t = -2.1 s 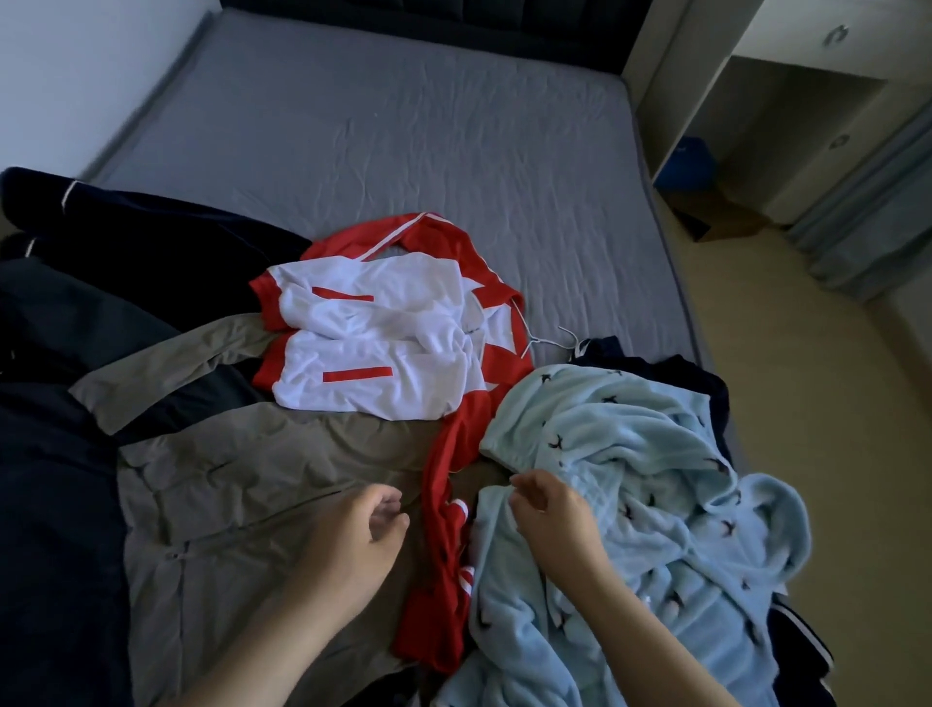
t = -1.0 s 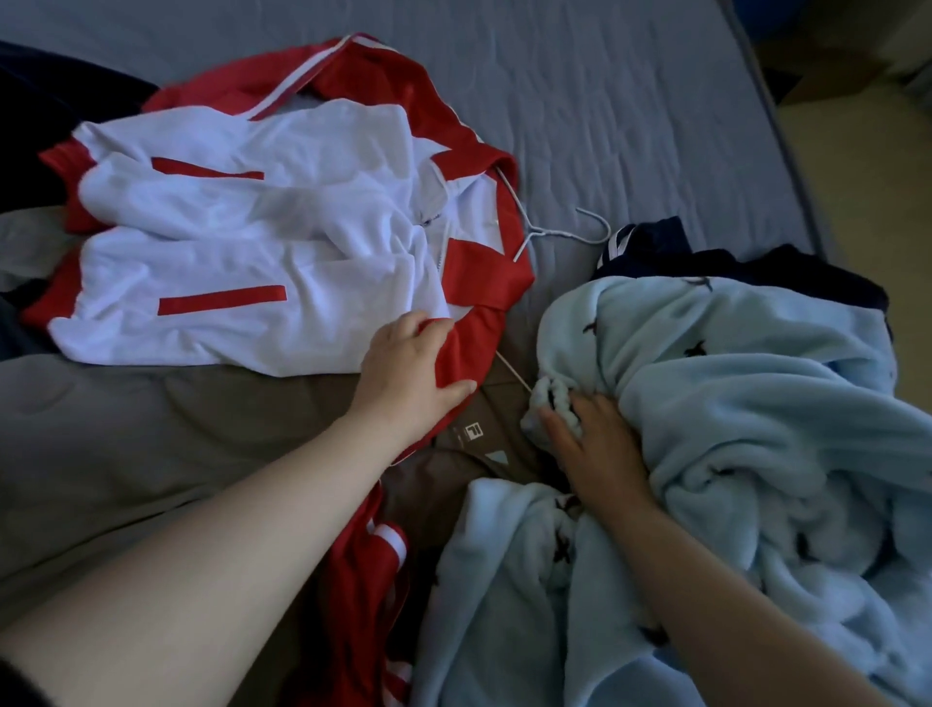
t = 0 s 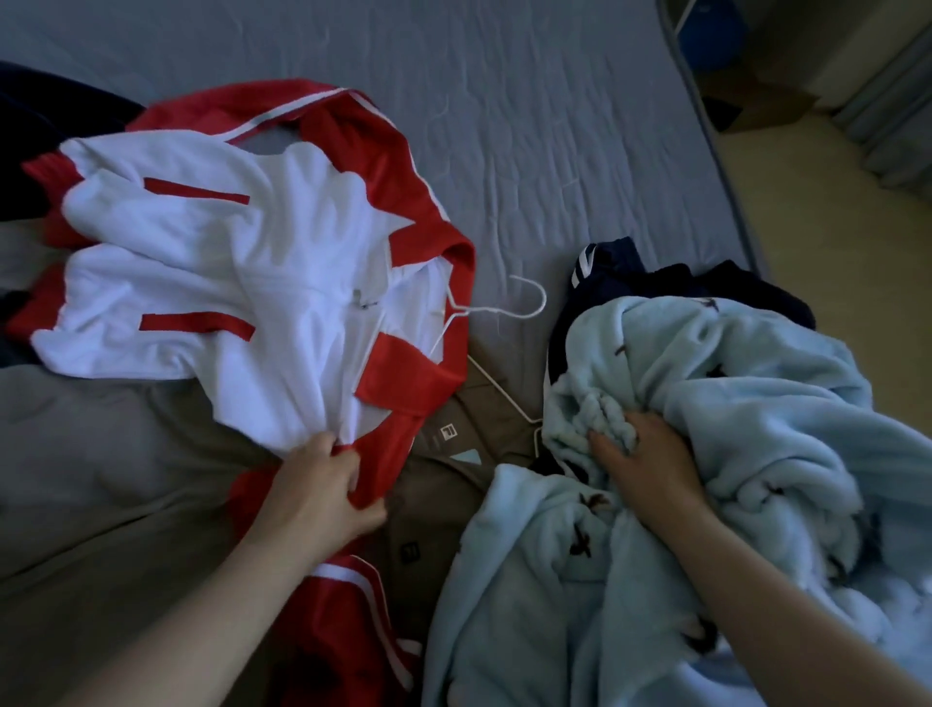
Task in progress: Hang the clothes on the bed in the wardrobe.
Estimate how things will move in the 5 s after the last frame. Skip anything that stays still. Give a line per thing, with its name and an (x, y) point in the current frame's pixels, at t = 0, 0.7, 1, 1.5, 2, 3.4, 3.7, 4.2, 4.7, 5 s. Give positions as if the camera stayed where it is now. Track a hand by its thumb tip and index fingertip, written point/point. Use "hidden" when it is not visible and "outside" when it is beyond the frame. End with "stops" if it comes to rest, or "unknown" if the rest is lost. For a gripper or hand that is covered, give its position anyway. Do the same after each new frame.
red and white jacket on hanger: (277, 277) (257, 301) (263, 322) (255, 321) (254, 313) (161, 300) (147, 301) (184, 315) (177, 306) (180, 304)
brown hooded jacket on hanger: (138, 510) (138, 510) (138, 510) (138, 510) (86, 554) outside outside outside outside outside
light blue penguin fleece pajamas: (706, 496) (703, 518) (716, 536) (732, 549) (740, 547) stops
left hand: (385, 508)/(348, 495) (405, 483)/(388, 440) (393, 492)/(381, 480) (379, 511)/(368, 472) (378, 499)/(366, 449) (210, 510)/(221, 499) (225, 521)/(241, 497) (255, 522)/(266, 503) (219, 535)/(252, 452) (345, 451)/(325, 436)
right hand: (592, 430)/(604, 446) (511, 482)/(522, 453) (534, 562)/(552, 515) (576, 508)/(630, 426) (552, 452)/(552, 428) (464, 467)/(446, 497) (518, 530)/(487, 548) (505, 538)/(488, 573) (490, 533)/(475, 577) (473, 543)/(466, 599)

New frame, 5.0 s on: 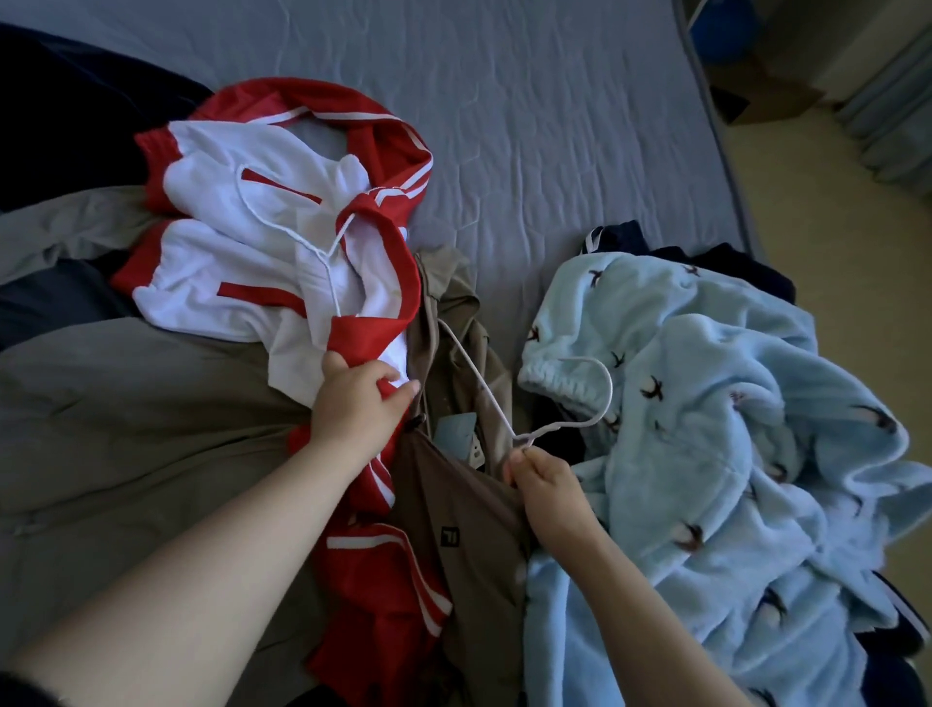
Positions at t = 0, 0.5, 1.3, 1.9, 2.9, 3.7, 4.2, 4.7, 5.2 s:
red and white jacket on hanger: (288, 262) (334, 266) (311, 271) (250, 340) hidden hidden hidden hidden hidden
brown hooded jacket on hanger: (175, 459) (219, 449) (225, 443) (139, 480) hidden hidden hidden hidden hidden
left hand: (415, 381)/(395, 373) (442, 373)/(441, 372) (388, 384)/(381, 383) (278, 523)/(314, 509) unknown
right hand: (514, 451)/(512, 484) (510, 442)/(510, 476) (510, 450)/(506, 486) (497, 460)/(487, 507) unknown

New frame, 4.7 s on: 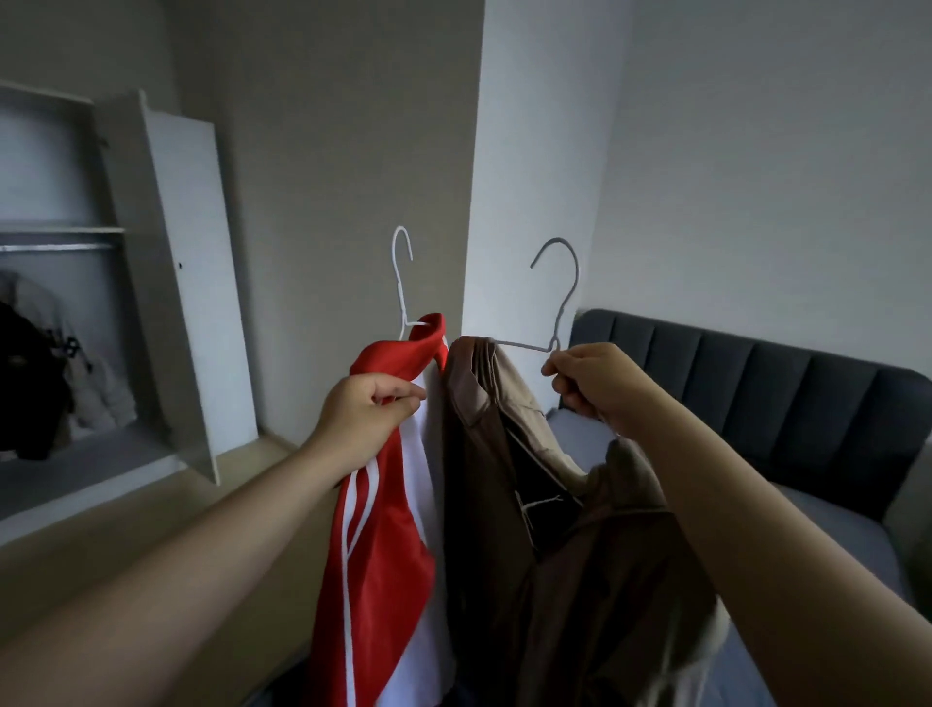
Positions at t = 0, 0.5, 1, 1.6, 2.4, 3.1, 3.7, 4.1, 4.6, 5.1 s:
red and white jacket on hanger: (390, 539) (183, 506) (77, 463) outside outside (2, 328) (43, 312) (27, 309) (43, 305) (59, 307)
brown hooded jacket on hanger: (568, 568) (353, 494) (244, 441) (93, 393) (91, 345) (100, 322) (109, 306) (93, 307) (99, 303) (104, 302)
left hand: (415, 398)/(428, 390) (234, 372)/(246, 366) (77, 351)/(89, 344) outside outside (4, 267)/(3, 265) (24, 270)/(21, 270) (23, 272)/(21, 271) (42, 270)/(40, 268) (49, 276)/(49, 275)
right hand: (558, 358)/(545, 377) (373, 309)/(357, 319) (220, 303)/(205, 312) (105, 281)/(84, 288) (85, 272)/(69, 275) (105, 267)/(95, 270) (103, 263)/(94, 265) (95, 267)/(87, 269) (99, 268)/(92, 269) (95, 275)/(88, 275)

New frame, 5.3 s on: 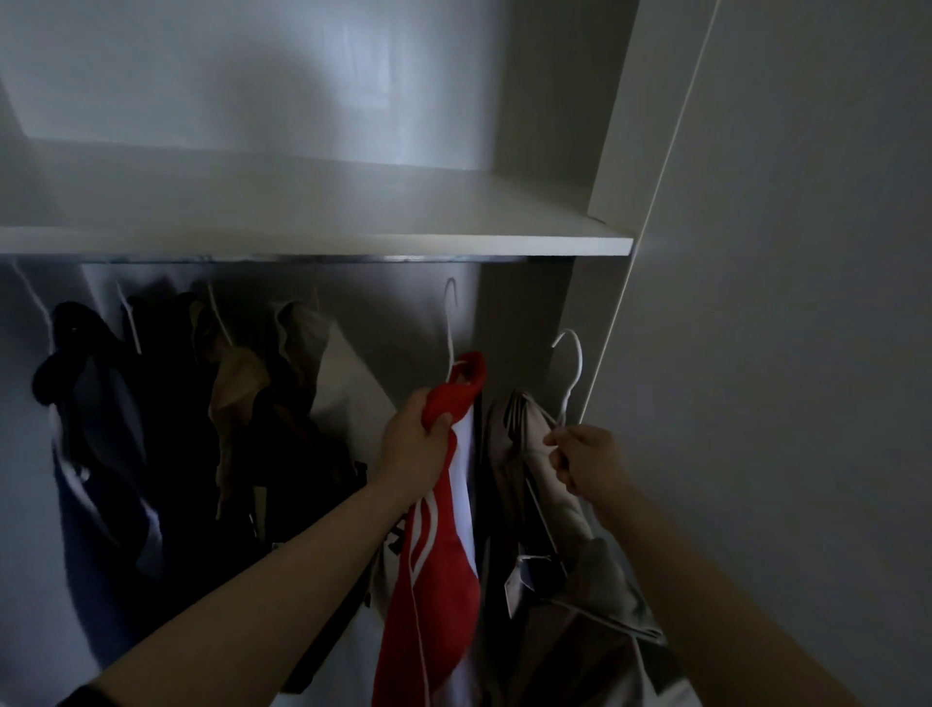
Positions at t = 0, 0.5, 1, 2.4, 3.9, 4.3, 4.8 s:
red and white jacket on hanger: (434, 554) (430, 544) (462, 542) (428, 489) (419, 428) stops
brown hooded jacket on hanger: (565, 598) (534, 594) (551, 572) (529, 544) (480, 447) (480, 446) (482, 457)
left hand: (444, 411)/(444, 391) (454, 397)/(449, 377) (465, 418)/(461, 409) (418, 347)/(385, 331) (376, 359)/(368, 364) (376, 365)/(370, 371) (392, 386)/(388, 388)
right hand: (561, 440)/(546, 450) (541, 450)/(525, 455) (547, 436)/(535, 442) (525, 415)/(514, 426) (456, 308)/(448, 312) (460, 325)/(469, 320) (482, 371)/(484, 355)

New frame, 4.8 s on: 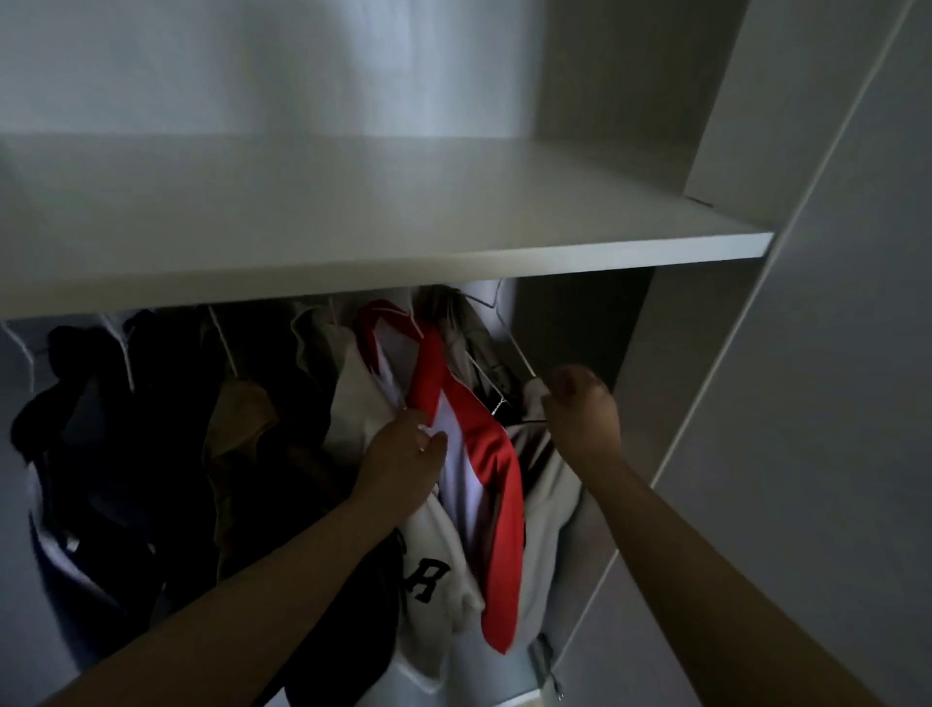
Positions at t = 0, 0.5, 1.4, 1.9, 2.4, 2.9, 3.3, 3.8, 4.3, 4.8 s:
white wardrobe door with black knob: (823, 437) (823, 437) (823, 437) outside outside outside (717, 441) (614, 343) (581, 321) (568, 305)
left hand: (438, 429)/(432, 429) (481, 534)/(479, 512) outside unknown
right hand: (553, 400)/(554, 377) (661, 527)/(663, 495) unknown

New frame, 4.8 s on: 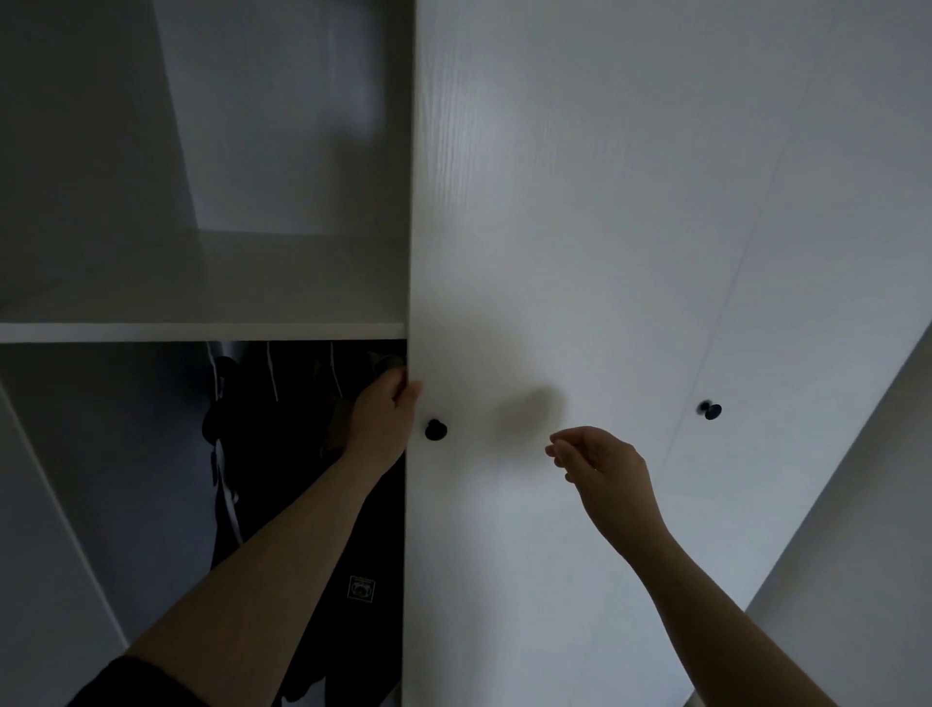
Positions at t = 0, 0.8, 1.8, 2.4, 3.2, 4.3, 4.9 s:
white wardrobe door with black knob: (815, 350) (783, 348) (822, 389) outside outside outside hidden
left hand: (417, 381)/(423, 379) (575, 462)/(571, 453) (699, 488)/(699, 480) (805, 523)/(810, 516) outside outside unknown
right hand: (560, 445)/(551, 442) (706, 430)/(700, 413) (799, 486)/(814, 487) outside outside outside unknown

